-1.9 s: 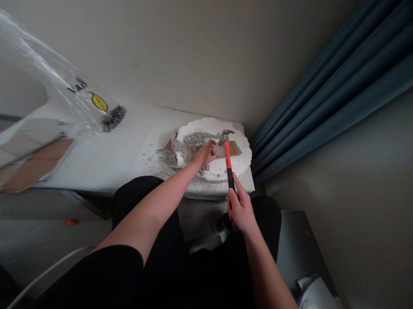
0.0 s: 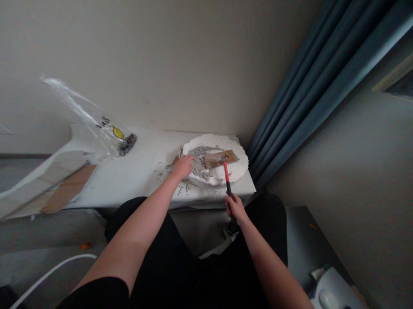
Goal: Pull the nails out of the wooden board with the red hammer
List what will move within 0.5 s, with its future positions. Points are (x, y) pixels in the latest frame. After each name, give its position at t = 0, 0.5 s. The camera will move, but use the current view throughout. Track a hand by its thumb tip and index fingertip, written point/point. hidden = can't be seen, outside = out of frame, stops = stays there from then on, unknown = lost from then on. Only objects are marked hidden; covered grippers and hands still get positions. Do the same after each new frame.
red and black claw hammer: (227, 178) (228, 157)
left hand: (188, 165)/(195, 159) (180, 173)/(180, 171)
right hand: (225, 195)/(224, 193) (230, 175)/(230, 170)

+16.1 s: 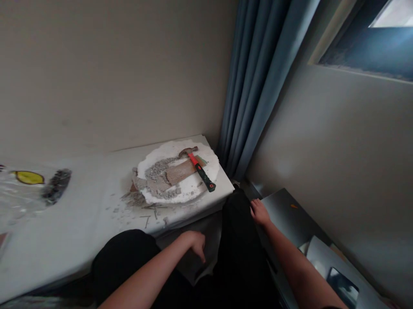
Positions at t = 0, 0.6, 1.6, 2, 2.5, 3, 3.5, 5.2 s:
left hand: (204, 266)/(198, 259) (204, 266)/(197, 256) (203, 270)/(200, 254) (200, 263)/(199, 251) (202, 260)/(199, 247) (204, 259)/(207, 245) (202, 260)/(206, 247) (211, 247)/(204, 239)
right hand: (249, 207)/(248, 206) (249, 208)/(248, 206) (249, 209)/(248, 206) (196, 178)/(194, 178) (188, 175)/(188, 176) (190, 176)/(188, 177) (188, 177)/(188, 177) (179, 179)/(178, 180)

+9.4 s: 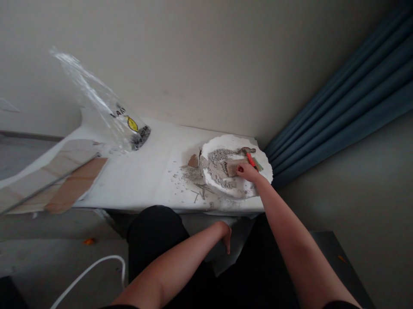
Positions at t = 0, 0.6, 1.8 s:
right hand: (237, 172)/(237, 173) (239, 169)/(238, 171) (220, 179)/(219, 178)

